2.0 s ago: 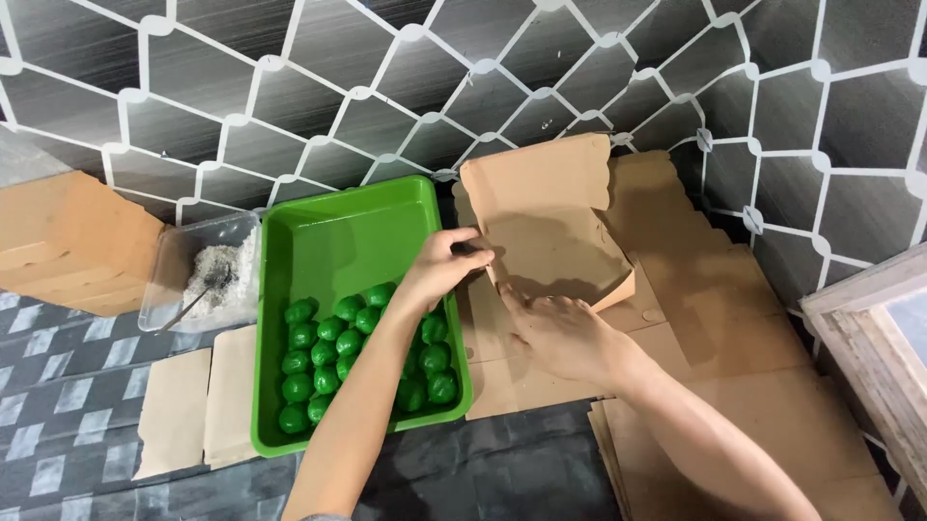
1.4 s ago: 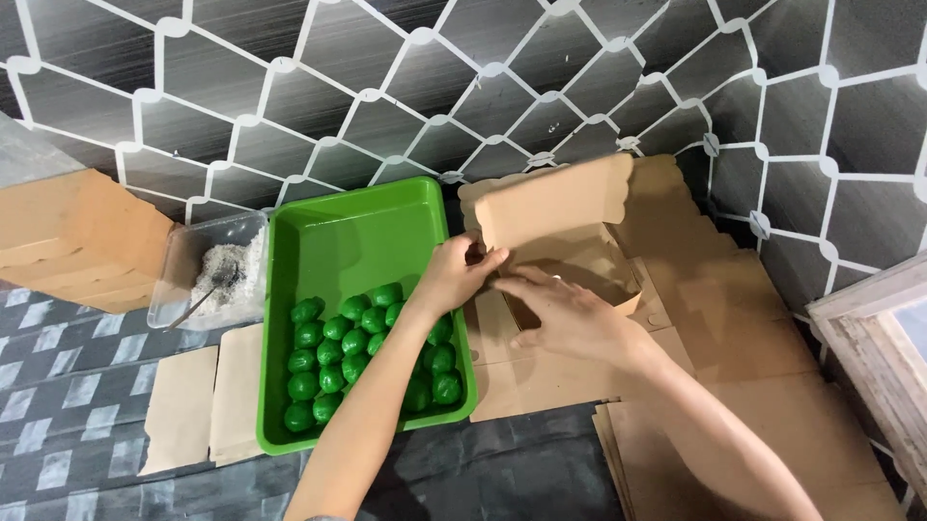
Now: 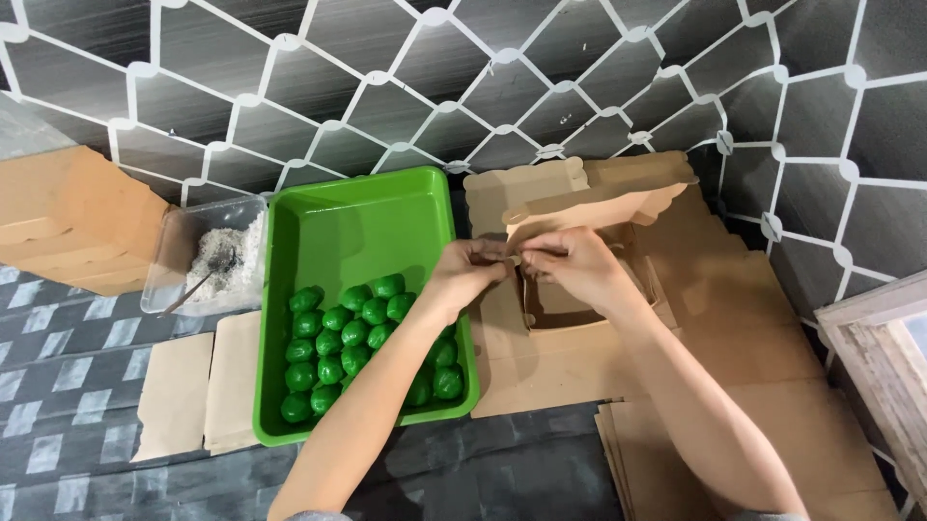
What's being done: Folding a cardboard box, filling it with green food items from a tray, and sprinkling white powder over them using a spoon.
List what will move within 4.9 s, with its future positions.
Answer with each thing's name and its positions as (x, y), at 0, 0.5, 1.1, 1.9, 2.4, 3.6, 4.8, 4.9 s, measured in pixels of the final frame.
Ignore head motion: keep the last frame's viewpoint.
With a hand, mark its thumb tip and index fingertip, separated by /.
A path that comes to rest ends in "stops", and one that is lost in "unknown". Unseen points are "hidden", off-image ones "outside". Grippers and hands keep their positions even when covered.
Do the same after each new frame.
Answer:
brown cardboard box with lid: (591, 258) (596, 260) (597, 259) (581, 237) (592, 238) (571, 241) (604, 252) (603, 248)
left hand: (512, 271)/(513, 250) (508, 273)/(515, 248) (516, 273)/(518, 245) (516, 260)/(505, 248) (523, 251)/(518, 249) (513, 271)/(505, 284) (501, 231)/(510, 222) (497, 228)/(510, 224)
right hand: (525, 259)/(518, 246) (530, 259)/(523, 251) (527, 255)/(522, 252) (535, 264)/(522, 248) (535, 254)/(525, 247) (528, 264)/(537, 264) (506, 247)/(507, 229) (511, 241)/(514, 237)

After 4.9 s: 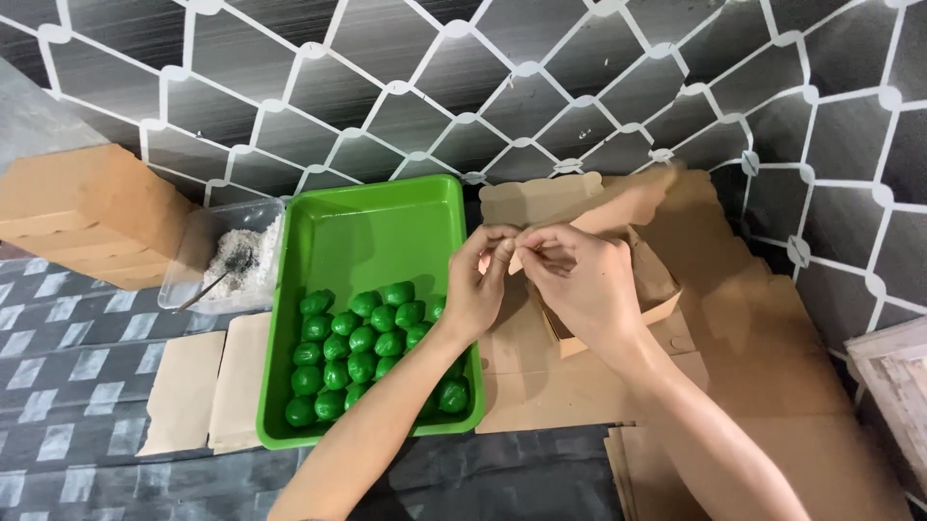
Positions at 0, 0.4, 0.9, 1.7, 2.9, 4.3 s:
brown cardboard box with lid: (616, 263) (604, 258) (599, 258) (612, 265) (580, 289) (567, 281)
left hand: (508, 238)/(521, 235) (502, 232)/(513, 234) (514, 240)/(517, 235) (529, 247)/(521, 240) (517, 244)/(505, 211) (689, 245)/(680, 221)
right hand: (522, 252)/(524, 248) (532, 236)/(532, 228) (527, 237)/(535, 223) (537, 245)/(551, 217) (557, 235)/(538, 226) (705, 232)/(666, 227)

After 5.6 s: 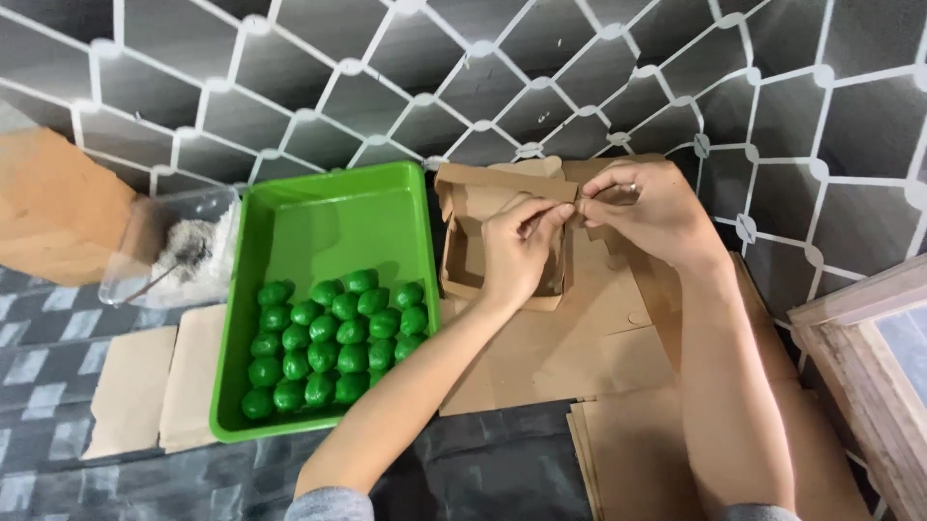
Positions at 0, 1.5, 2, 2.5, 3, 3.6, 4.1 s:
brown cardboard box with lid: (504, 234) (503, 232) (505, 231) (500, 233) (502, 228) (540, 238) (502, 257)
left hand: (568, 208)/(568, 209) (557, 206)/(562, 219) (564, 204)/(567, 216) (559, 205)/(551, 218) (566, 242)/(575, 197) (516, 219)/(528, 179) (435, 211)/(439, 166)
right hand: (580, 213)/(583, 208) (581, 216)/(585, 209) (582, 208)/(581, 198) (573, 213)/(575, 196) (581, 232)/(566, 154) (610, 176)/(586, 141) (578, 203)/(548, 160)

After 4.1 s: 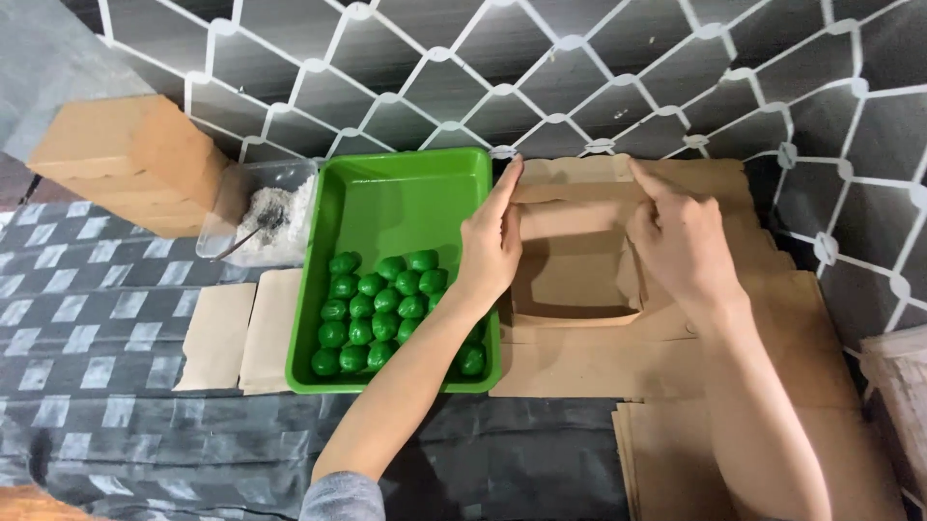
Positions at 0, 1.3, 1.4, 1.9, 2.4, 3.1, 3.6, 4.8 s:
brown paper liner sheet: (271, 329) (271, 329) (271, 329) (269, 310) (191, 308) (536, 247) (367, 213) (211, 332)
brown paper liner sheet: hidden hidden hidden hidden (264, 333) (264, 333) hidden (269, 313)
left hand: (509, 205)/(521, 163) (263, 357)/(282, 332) (279, 340)/(286, 316) (273, 340)/(284, 314) (194, 323)/(203, 323) (423, 197)/(493, 203) (316, 237)/(308, 225) (289, 388)/(287, 335)
right hand: (653, 209)/(627, 163) (646, 221)/(632, 174) (643, 218)/(632, 175) (643, 220)/(627, 174) (666, 211)/(659, 164) (594, 240)/(583, 233) (594, 227)/(585, 220) (595, 229)/(587, 231)

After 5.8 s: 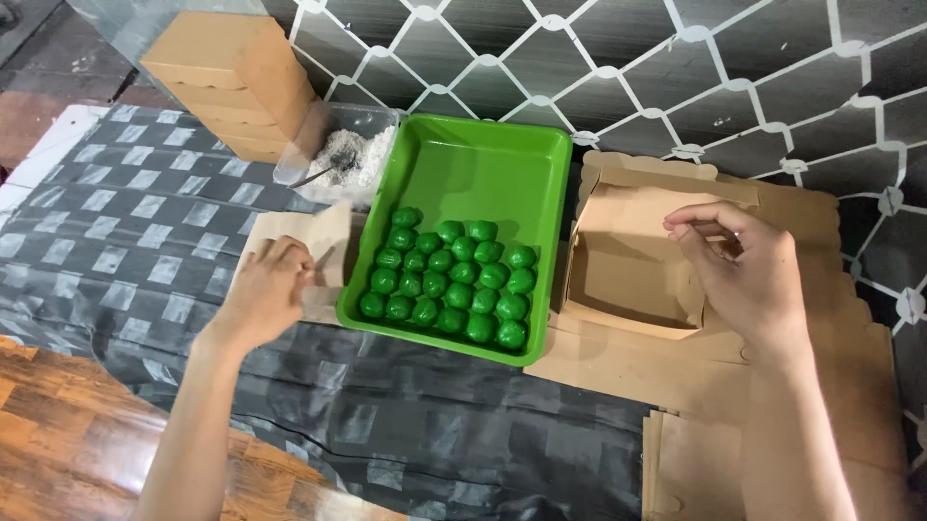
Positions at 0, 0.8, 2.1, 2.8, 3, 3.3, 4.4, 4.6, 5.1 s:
brown cardboard box with lid: (642, 253) (642, 253) (651, 245) (653, 244) (650, 245) (657, 239) (658, 251) (668, 246) (661, 249)
brown paper liner sheet: (327, 249) (613, 232) (643, 264) (644, 268) (644, 263) (644, 263) (661, 284) (662, 277) (642, 281)
left hand: (294, 290)/(310, 270) (546, 213)/(523, 176) (588, 227)/(584, 215) (591, 223)/(581, 221) (597, 222)/(587, 205) (617, 248)/(599, 256) (630, 283)/(638, 283) (595, 227)/(589, 214) (592, 234)/(590, 222)
right hand: (681, 229)/(669, 228) (642, 234)/(715, 189) (676, 268)/(669, 254) (620, 293)/(601, 278) (655, 275)/(657, 283) (732, 247)/(783, 192) (724, 261)/(734, 261) (732, 287)/(707, 287) (615, 295)/(594, 278)

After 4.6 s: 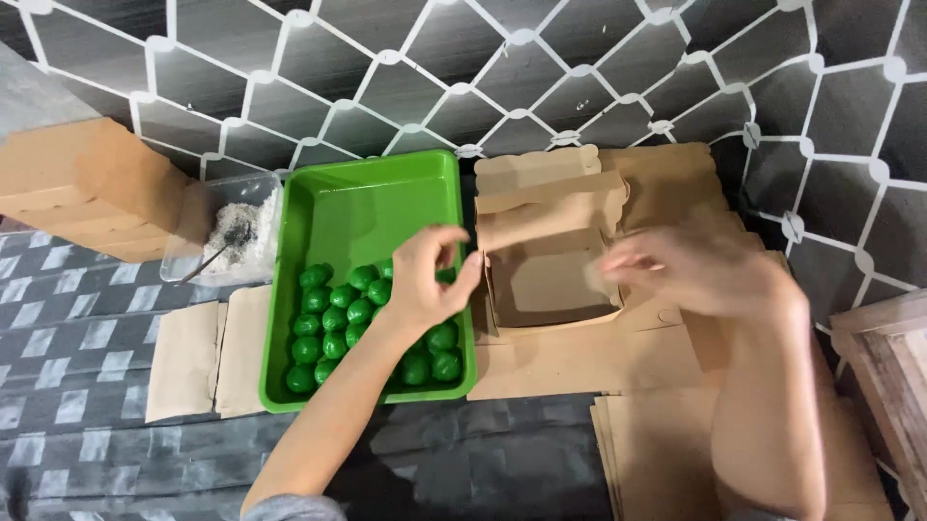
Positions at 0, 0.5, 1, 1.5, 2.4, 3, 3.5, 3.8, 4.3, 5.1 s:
brown paper liner sheet: (553, 282) (544, 287) (547, 288) (544, 287) (522, 298) stops
green food ball: (316, 275) (316, 275) (316, 275) (316, 275) (310, 277) (306, 278) (491, 268) (528, 271) (517, 276) (506, 275)
left hand: (477, 254)/(470, 241) (486, 254)/(481, 243) (487, 256)/(485, 241) (492, 255)/(488, 242) (309, 287)/(325, 262) (294, 292)/(308, 266) (497, 282)/(480, 244) (495, 265)/(482, 253) (498, 274)/(485, 256) (377, 277)/(391, 267)
right hand: (613, 277)/(597, 279) (526, 306)/(505, 293) (539, 314)/(531, 295) (565, 308)/(559, 305) (565, 301)/(540, 243) (548, 314)/(528, 257) (509, 288)/(485, 260) (536, 284)/(538, 271) (534, 288)/(539, 277) (537, 274)/(533, 270)

